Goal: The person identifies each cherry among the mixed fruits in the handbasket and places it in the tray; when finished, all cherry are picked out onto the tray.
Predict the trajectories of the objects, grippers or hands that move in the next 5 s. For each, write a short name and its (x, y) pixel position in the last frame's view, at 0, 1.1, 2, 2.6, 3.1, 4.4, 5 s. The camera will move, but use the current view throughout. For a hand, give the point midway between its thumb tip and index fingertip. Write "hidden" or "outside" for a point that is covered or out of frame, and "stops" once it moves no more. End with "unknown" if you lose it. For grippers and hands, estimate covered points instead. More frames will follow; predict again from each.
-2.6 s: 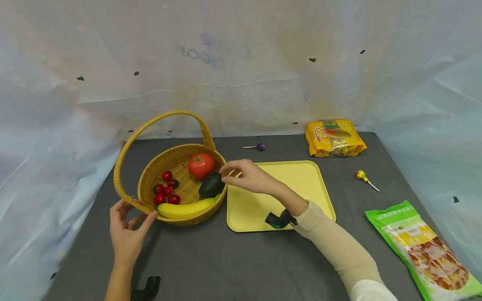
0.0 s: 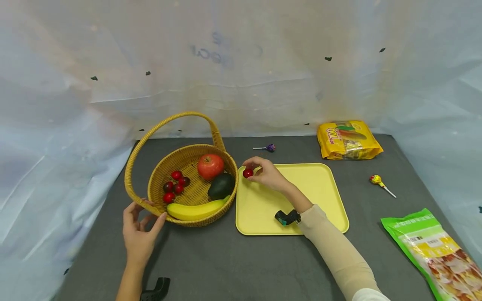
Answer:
red cherry: (169, 197) (169, 197) (169, 197) (169, 197) (169, 197) (167, 204) (187, 179)
right hand: (242, 173) (238, 179) (227, 154) (156, 191) (160, 197) (163, 205) (185, 182)

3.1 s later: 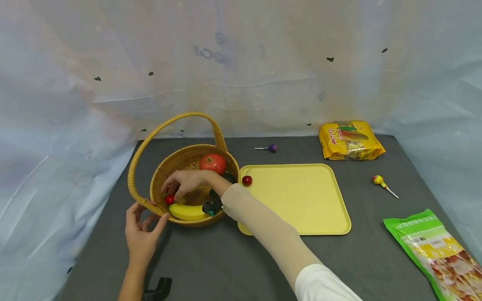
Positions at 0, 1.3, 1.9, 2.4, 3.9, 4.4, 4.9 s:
red cherry: (170, 200) (170, 204) (190, 179) (276, 162) (264, 178) stops
right hand: (163, 197) (165, 205) (187, 182) (268, 161) (258, 181) (260, 180) (256, 163)

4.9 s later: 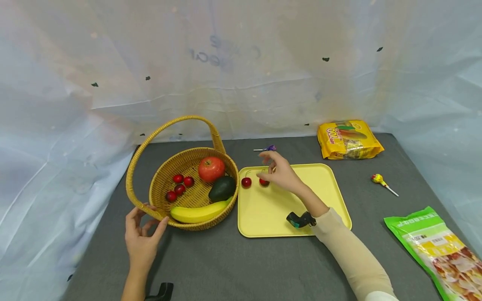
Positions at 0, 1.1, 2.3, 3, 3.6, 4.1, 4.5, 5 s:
red cherry: (179, 189) (179, 189) hidden (251, 162) (285, 169) (281, 176) stops
right hand: (254, 165) (168, 187) (179, 206) (244, 165) (280, 170) (277, 178) stops

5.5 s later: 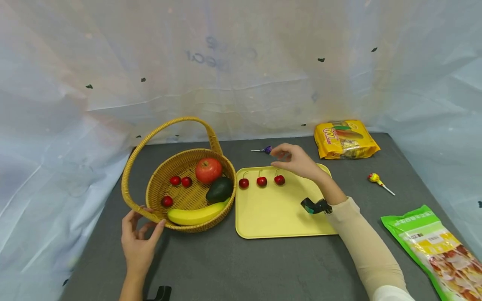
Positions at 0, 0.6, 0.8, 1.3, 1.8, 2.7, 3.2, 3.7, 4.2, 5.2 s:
red cherry: (186, 181) (186, 181) (184, 184) (179, 190) (178, 194) (248, 189) (247, 204) (246, 209) stops
right hand: (267, 161) (172, 186) (168, 189) (173, 195) (172, 198) (242, 192) (240, 208) (240, 213) (240, 213) (232, 194)

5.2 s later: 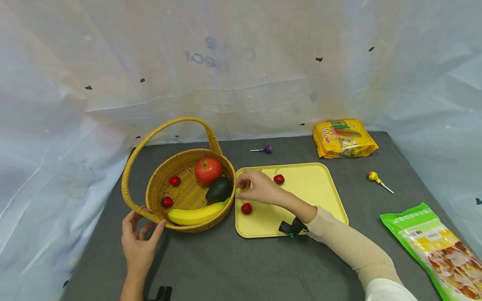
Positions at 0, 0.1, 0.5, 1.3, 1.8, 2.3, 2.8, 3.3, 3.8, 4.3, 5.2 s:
red cherry: (175, 181) (175, 181) (175, 181) (172, 179) (176, 189) (181, 178) (246, 170) (268, 198) stops
right hand: (232, 194) (222, 187) (174, 184) (164, 183) (171, 191) (174, 183) (237, 173) (262, 203) (261, 206) (260, 205) (196, 167)

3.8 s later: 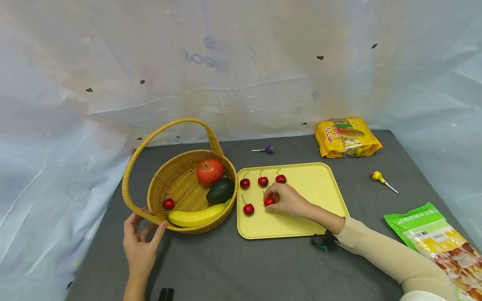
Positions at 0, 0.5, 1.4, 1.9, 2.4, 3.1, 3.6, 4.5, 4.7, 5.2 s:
red cherry: (169, 203) (169, 203) (169, 203) (169, 203) (166, 204) (169, 200) (213, 167) (292, 197) stops
right hand: (262, 207) (262, 206) (196, 168) (158, 190) (160, 205) (163, 210) (206, 169) (285, 199) stops

